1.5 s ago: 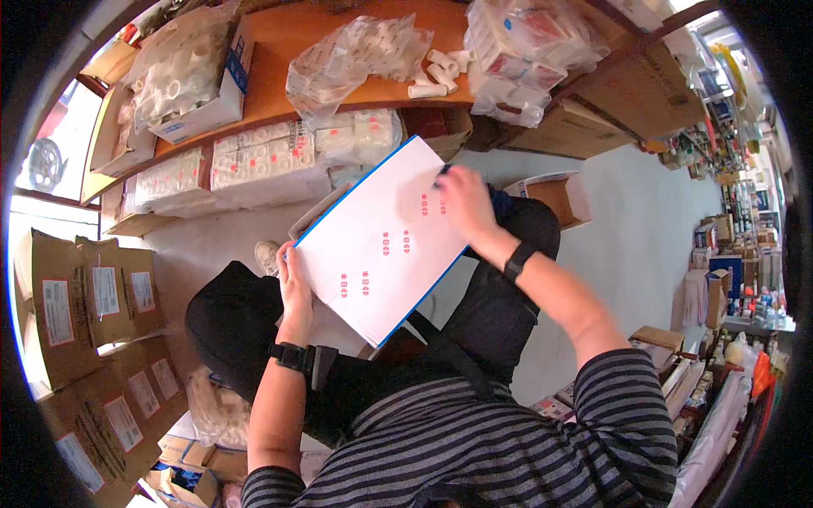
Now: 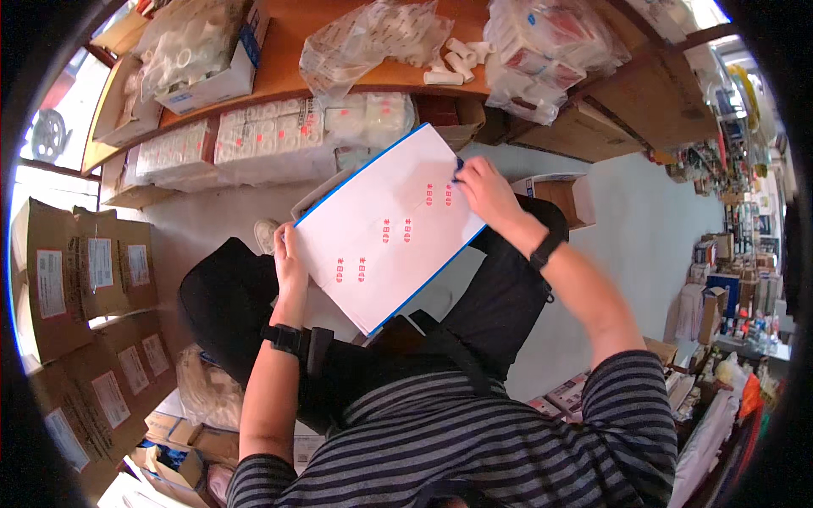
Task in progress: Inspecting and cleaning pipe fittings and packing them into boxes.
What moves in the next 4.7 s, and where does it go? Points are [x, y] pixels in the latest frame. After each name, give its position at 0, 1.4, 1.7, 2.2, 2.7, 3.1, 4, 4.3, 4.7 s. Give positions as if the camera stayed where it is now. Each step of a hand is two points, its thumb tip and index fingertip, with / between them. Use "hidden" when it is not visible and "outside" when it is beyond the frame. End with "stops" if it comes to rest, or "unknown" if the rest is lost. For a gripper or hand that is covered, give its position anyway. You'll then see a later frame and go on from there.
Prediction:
white cardboard box with blue logos: [386, 229] [392, 232] [384, 235] [399, 202] [363, 185] [353, 217] [342, 232] [342, 215] [360, 206]
dark blue cloth: [460, 171] [372, 284] [509, 213] [567, 249] [488, 227] [486, 236] [472, 244] [490, 241] [488, 240]
left hand: [286, 226]/[294, 224] [286, 224]/[291, 222] [272, 229]/[291, 223] [314, 329]/[249, 247] [270, 255]/[283, 252] [325, 311]/[310, 302] [309, 314]/[293, 291] [305, 311]/[288, 269] [321, 287]/[320, 254]
right hand: [456, 186]/[456, 180] [411, 314]/[406, 313] [480, 176]/[488, 171] [565, 194]/[547, 190] [470, 225]/[469, 208] [470, 213]/[470, 195] [469, 257]/[461, 215] [474, 221]/[463, 208] [461, 219]/[446, 211]

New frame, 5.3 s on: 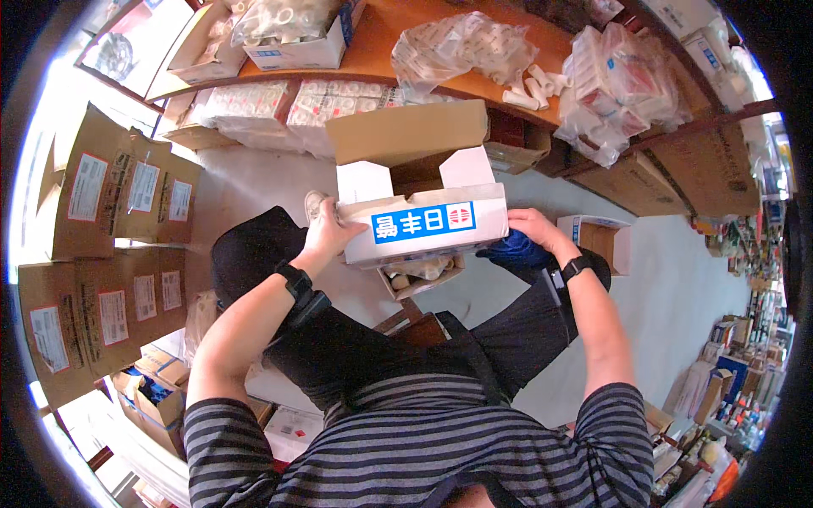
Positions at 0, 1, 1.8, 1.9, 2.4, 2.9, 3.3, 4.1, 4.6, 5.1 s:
white cardboard box with blue logos: [417, 190] [414, 188] [415, 187] [413, 184] [432, 189] [430, 192] [419, 193] [416, 220] [387, 221] [395, 219]
dark blue cloth: [516, 249] [500, 243] [509, 258] [511, 251] [523, 298] [515, 262] [505, 248] [505, 254] [467, 292] [472, 290]
left hand: [364, 224]/[338, 202] [365, 257]/[374, 211] [356, 230]/[345, 231] [358, 232]/[353, 236] [331, 199]/[333, 194] [336, 182]/[332, 174] [339, 194]/[327, 194] [325, 194]/[330, 197] [368, 220]/[332, 205] [361, 251]/[328, 220]
right hand: [505, 222]/[498, 218] [493, 246]/[486, 207] [509, 225]/[509, 214] [511, 214]/[512, 206] [517, 272]/[509, 254] [516, 228]/[506, 228] [493, 219]/[498, 207] [484, 215]/[481, 206] [455, 284]/[455, 272] [467, 268]/[467, 256]

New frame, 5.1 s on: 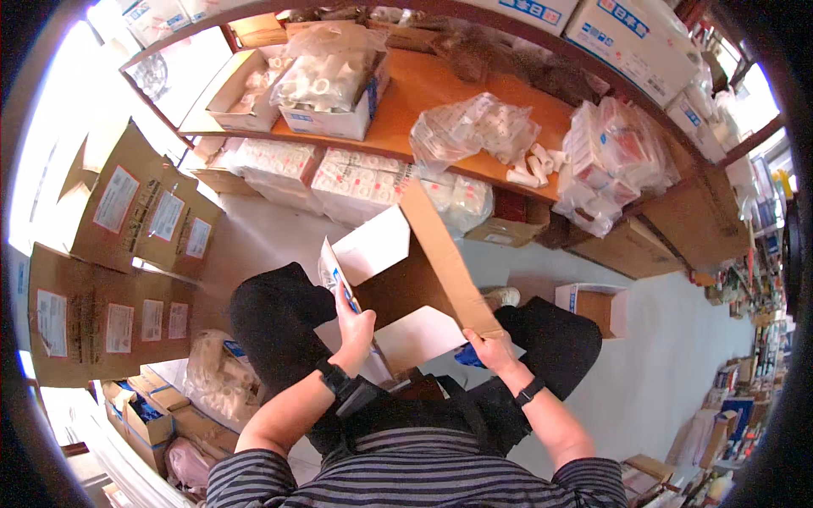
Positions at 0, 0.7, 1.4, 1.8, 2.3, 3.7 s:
white cardboard box with blue logos: [404, 286] [388, 284] [414, 285] [429, 256] stops
dark blue cloth: [471, 356] [483, 342] [507, 274] [531, 272] [499, 244] [468, 256]
left hand: [370, 313]/[342, 281] [327, 318]/[325, 296] [410, 342]/[416, 337] [429, 335]/[443, 341] [368, 345]/[363, 357] [305, 337]/[321, 321]
right hand: [467, 334]/[468, 323] [474, 315]/[478, 316] [494, 243]/[500, 229] [541, 234]/[536, 230] [518, 223]/[513, 218] [538, 388]/[533, 375]

